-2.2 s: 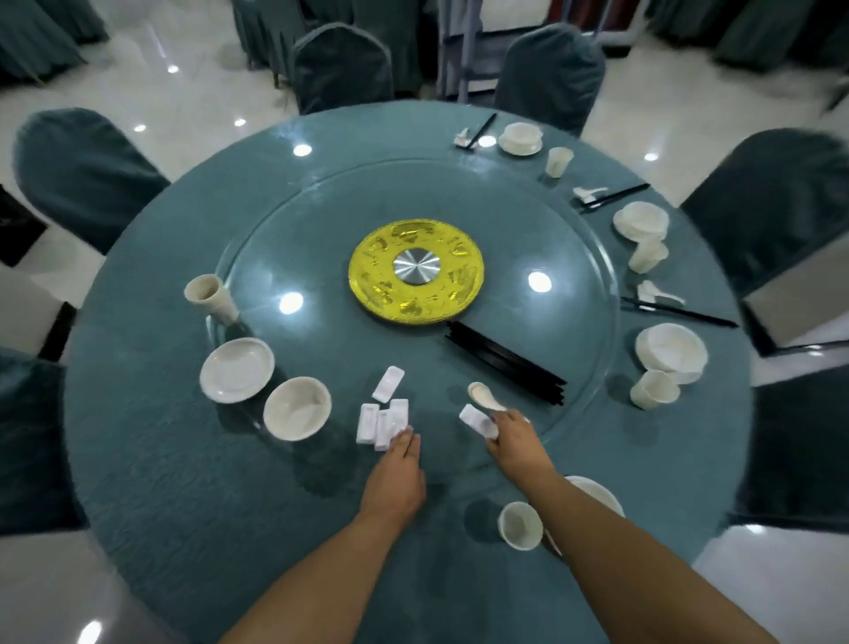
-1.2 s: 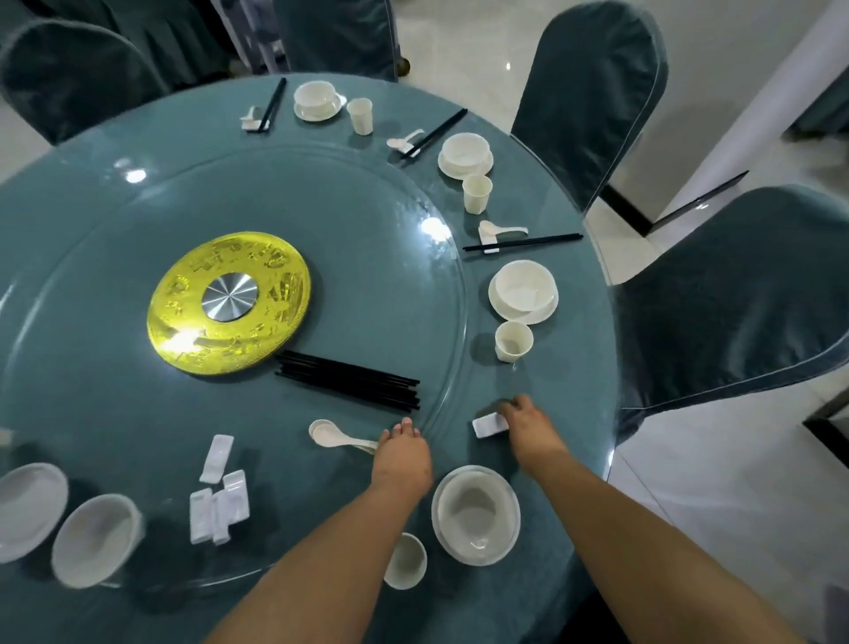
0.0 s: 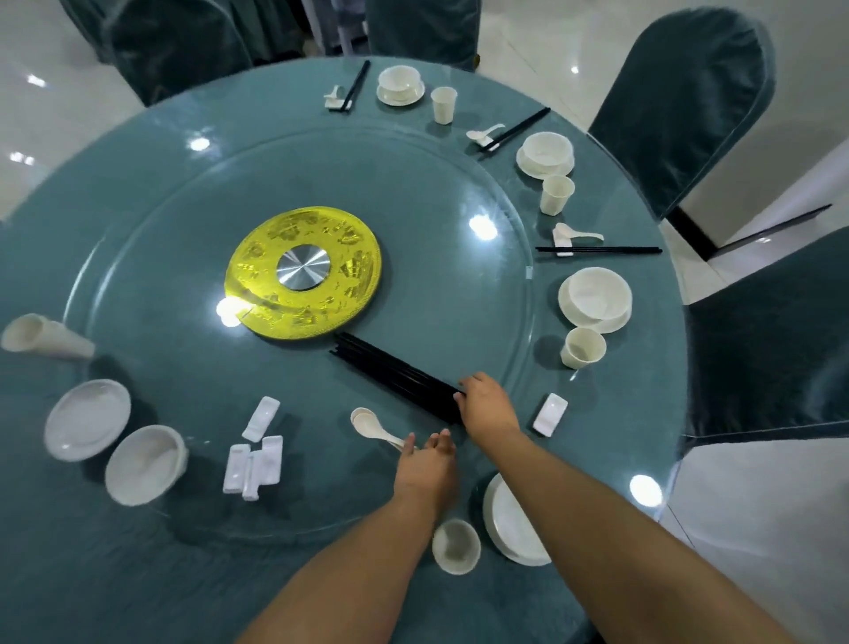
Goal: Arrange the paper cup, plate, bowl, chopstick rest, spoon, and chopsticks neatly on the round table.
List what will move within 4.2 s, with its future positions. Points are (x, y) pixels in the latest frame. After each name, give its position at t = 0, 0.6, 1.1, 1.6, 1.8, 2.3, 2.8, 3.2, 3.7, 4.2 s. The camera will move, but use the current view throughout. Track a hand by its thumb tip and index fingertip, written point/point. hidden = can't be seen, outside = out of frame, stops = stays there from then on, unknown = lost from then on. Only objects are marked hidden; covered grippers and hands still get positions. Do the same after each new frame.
pair of black chopsticks: hidden (389, 379) (430, 407) (462, 433) (481, 443) (508, 438) (572, 442) (571, 445) (595, 466) (583, 458)
left hand: (440, 468)/(448, 432) (414, 499)/(417, 458) (393, 493)/(404, 471) (448, 423)/(455, 423) (470, 431)/(474, 433) (524, 445)/(524, 447) (462, 444)/(466, 407) (457, 450)/(463, 411) (436, 452)/(451, 410) (308, 502)/(287, 463)
right hand: (459, 392)/(462, 388) (441, 419)/(444, 418) (491, 452)/(491, 449) (539, 491)/(530, 489) (556, 494)/(540, 492) (552, 476)/(558, 476) (628, 485)/(621, 480) (622, 481)/(617, 472) (566, 470)/(561, 465) (384, 469)/(390, 471)

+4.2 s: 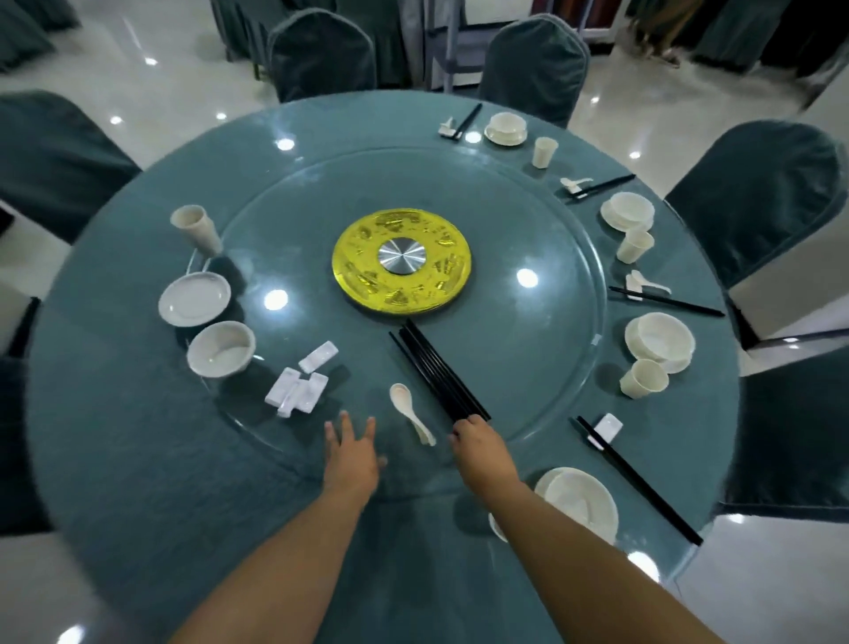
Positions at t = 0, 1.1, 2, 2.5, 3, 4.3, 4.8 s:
white soup spoon: (410, 410) (440, 411) (617, 428) stops
left hand: (380, 450)/(366, 412) (408, 460)/(388, 423) (481, 446)/(450, 416) (480, 448)/(448, 418) (469, 459)/(459, 447) outside outside
right hand: (457, 435)/(459, 440) (459, 427)/(464, 430) (650, 454)/(641, 450) (645, 456)/(642, 456) (656, 508)/(648, 513) outside outside

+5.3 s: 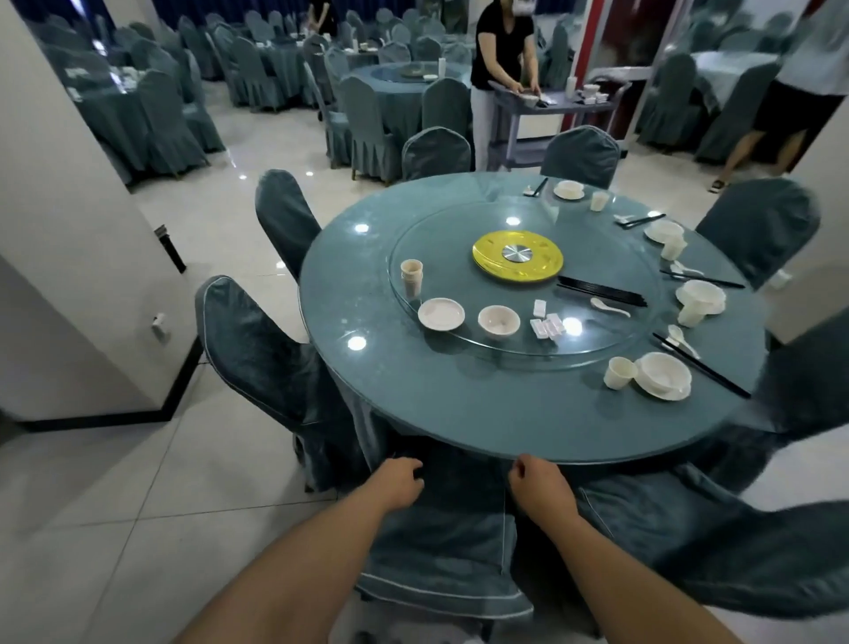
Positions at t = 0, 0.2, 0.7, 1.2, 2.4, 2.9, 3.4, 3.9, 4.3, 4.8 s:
small white plate: (442, 313) (442, 313) (442, 313) (442, 313) (442, 313) (441, 314) (442, 311) (438, 313) (435, 314) (459, 358)
left hand: (421, 476)/(416, 457) (404, 466)/(403, 446) (292, 402)/(304, 397) (300, 360)/(315, 358) (410, 296)/(405, 301) (424, 309)/(416, 312) (423, 304)/(418, 307) (416, 303)/(415, 306) (414, 301)/(415, 305) (439, 327)/(435, 331)
right hand: (517, 470)/(519, 483) (507, 470)/(507, 482) (378, 420)/(372, 433) (382, 392)/(375, 401) (451, 341)/(446, 343) (457, 346)/(450, 346) (466, 342)/(460, 340) (465, 347)/(458, 349) (454, 326)/(448, 336) (468, 368)/(459, 365)

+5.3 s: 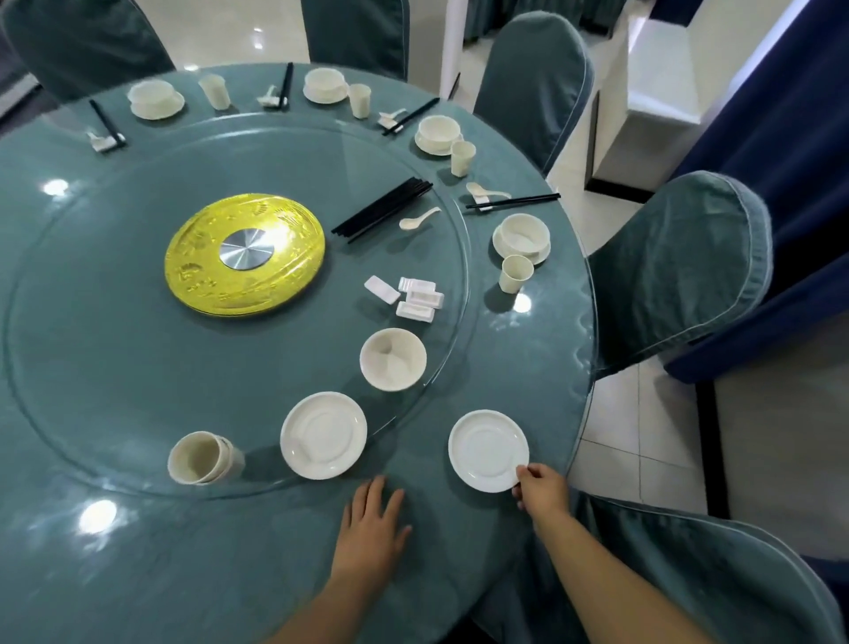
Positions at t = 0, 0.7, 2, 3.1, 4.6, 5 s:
white bowl: (393, 359) (393, 359) (387, 361) (491, 444) (481, 451) (481, 451)
left hand: (408, 528)/(398, 493) (396, 529)/(380, 491) (396, 528)/(380, 492) (397, 529)/(380, 493) (273, 592)/(253, 563) (272, 590)/(251, 562)
right hand: (521, 472)/(517, 477) (497, 418)/(495, 425) (412, 351)/(422, 350) (523, 440)/(521, 453) (198, 487)/(208, 453) (176, 484)/(186, 439)

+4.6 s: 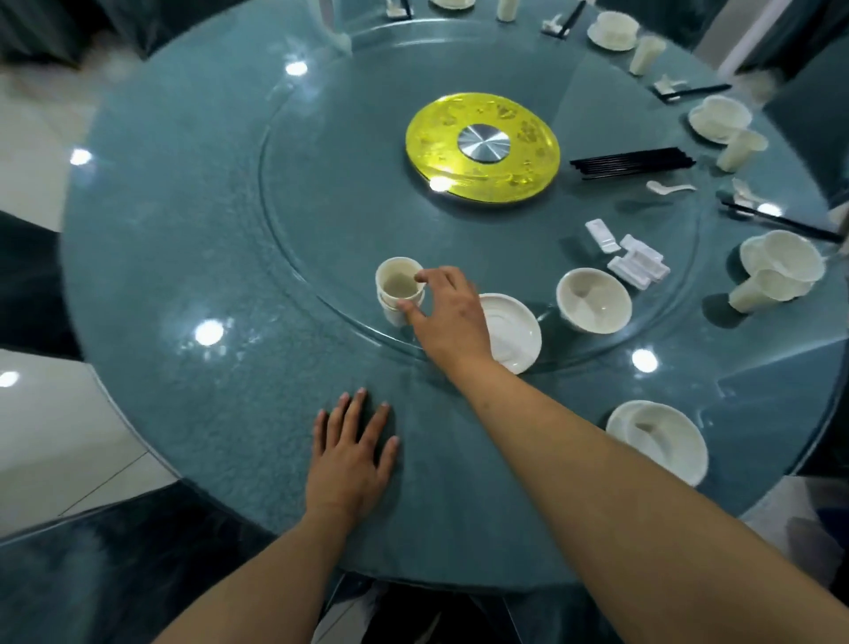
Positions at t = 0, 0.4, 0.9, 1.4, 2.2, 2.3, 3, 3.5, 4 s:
paper cup: (399, 280) (398, 277) (405, 277) (438, 260) (592, 415) stops
left hand: (391, 441)/(380, 408) (391, 439)/(379, 406) (391, 439)/(379, 406) (389, 437)/(376, 404) (519, 430)/(509, 400) stops
right hand: (401, 302)/(417, 280) (381, 290)/(402, 259) (392, 291)/(403, 259) (428, 274)/(447, 231) (582, 426)/(603, 394) (578, 431)/(600, 398) (649, 361)/(643, 343) (637, 352)/(626, 319) (622, 333)/(610, 318)

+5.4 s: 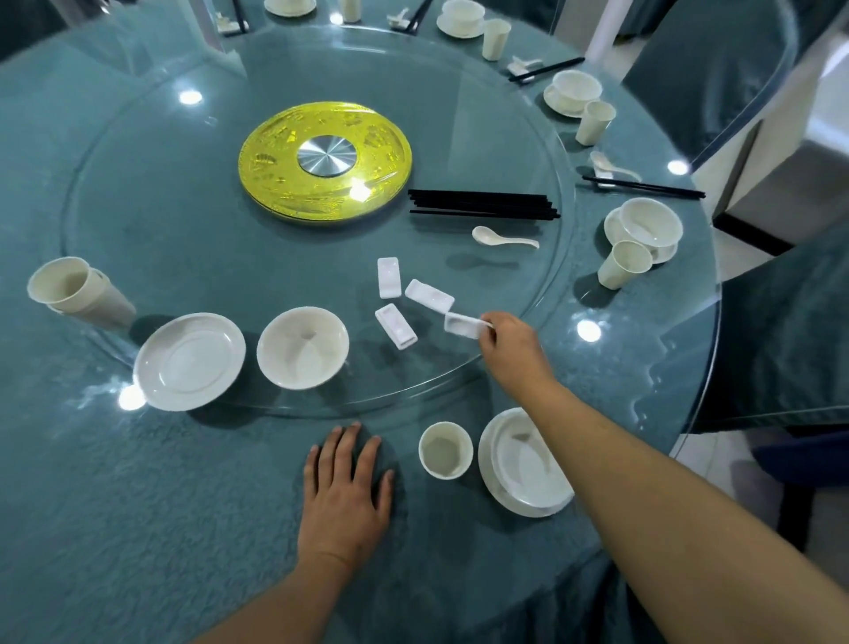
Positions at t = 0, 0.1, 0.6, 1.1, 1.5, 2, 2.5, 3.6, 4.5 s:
white chopstick rest: (466, 325) (490, 324) (567, 346) (556, 347) stops
white soup spoon: (499, 238) (499, 238) (499, 238) (499, 238) (499, 238) (499, 238) (440, 267) (530, 294) (569, 337)
right hand: (488, 327)/(484, 327) (512, 327)/(505, 322) (564, 363)/(564, 364) (545, 368)/(551, 352) (538, 350)/(545, 338) (485, 332)/(491, 334) (484, 285)/(488, 278) (561, 313)/(560, 313) (568, 341)/(577, 335)

